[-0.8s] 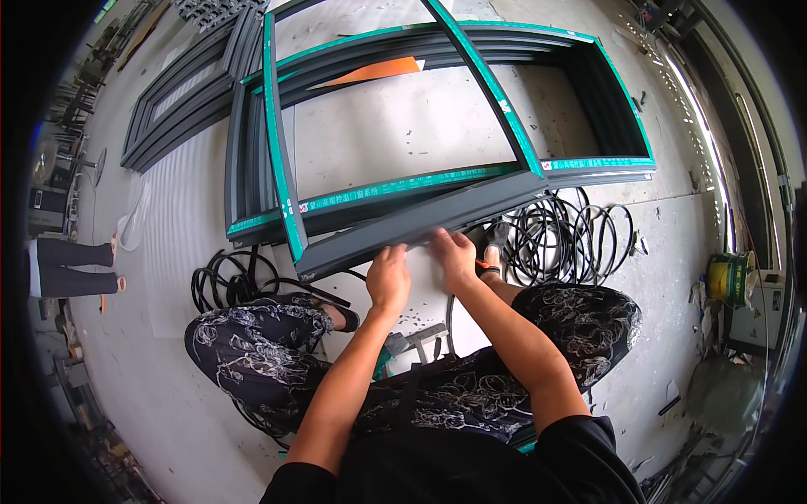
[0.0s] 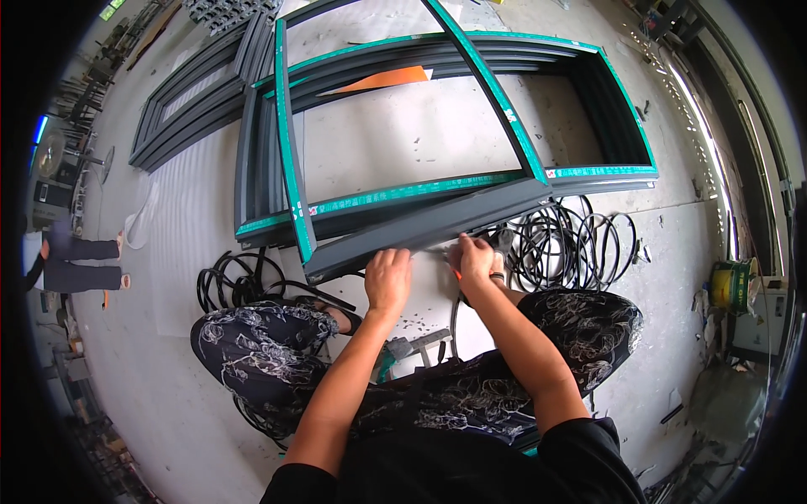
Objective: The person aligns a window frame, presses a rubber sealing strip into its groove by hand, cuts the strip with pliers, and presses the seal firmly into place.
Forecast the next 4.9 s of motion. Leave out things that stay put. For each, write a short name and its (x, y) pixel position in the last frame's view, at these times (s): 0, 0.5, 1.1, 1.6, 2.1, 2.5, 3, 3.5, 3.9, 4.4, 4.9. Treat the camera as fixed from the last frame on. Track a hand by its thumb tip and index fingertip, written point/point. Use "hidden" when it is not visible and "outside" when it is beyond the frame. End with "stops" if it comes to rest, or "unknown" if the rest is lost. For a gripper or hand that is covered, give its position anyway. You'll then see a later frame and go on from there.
orange-handled pliers: (455, 268) (457, 272) (457, 276) (484, 273) (479, 270) (479, 266) (472, 266) (465, 268) (460, 268) (457, 267) (449, 268)
black rubber sealing strip: (357, 273) (357, 272) (358, 271) (358, 271) (362, 271) (364, 268) (350, 272) (343, 276) (339, 276) (342, 275) (335, 278)
left hand: (411, 263)/(406, 255) (412, 263)/(407, 256) (407, 261)/(408, 250) (406, 261)/(406, 250) (410, 260)/(410, 250) (412, 260)/(412, 249) (393, 265)/(396, 258) (385, 272)/(384, 264) (379, 268)/(378, 261) (380, 270)/(381, 260) (371, 270)/(371, 264)
right hand: (460, 232)/(461, 242) (462, 233)/(461, 237) (456, 232)/(460, 240) (440, 237)/(445, 242) (427, 245)/(431, 242) (423, 246)/(427, 246) (415, 250)/(421, 246) (412, 253)/(415, 251) (405, 254)/(409, 250) (395, 256)/(398, 254) (391, 257)/(393, 255)

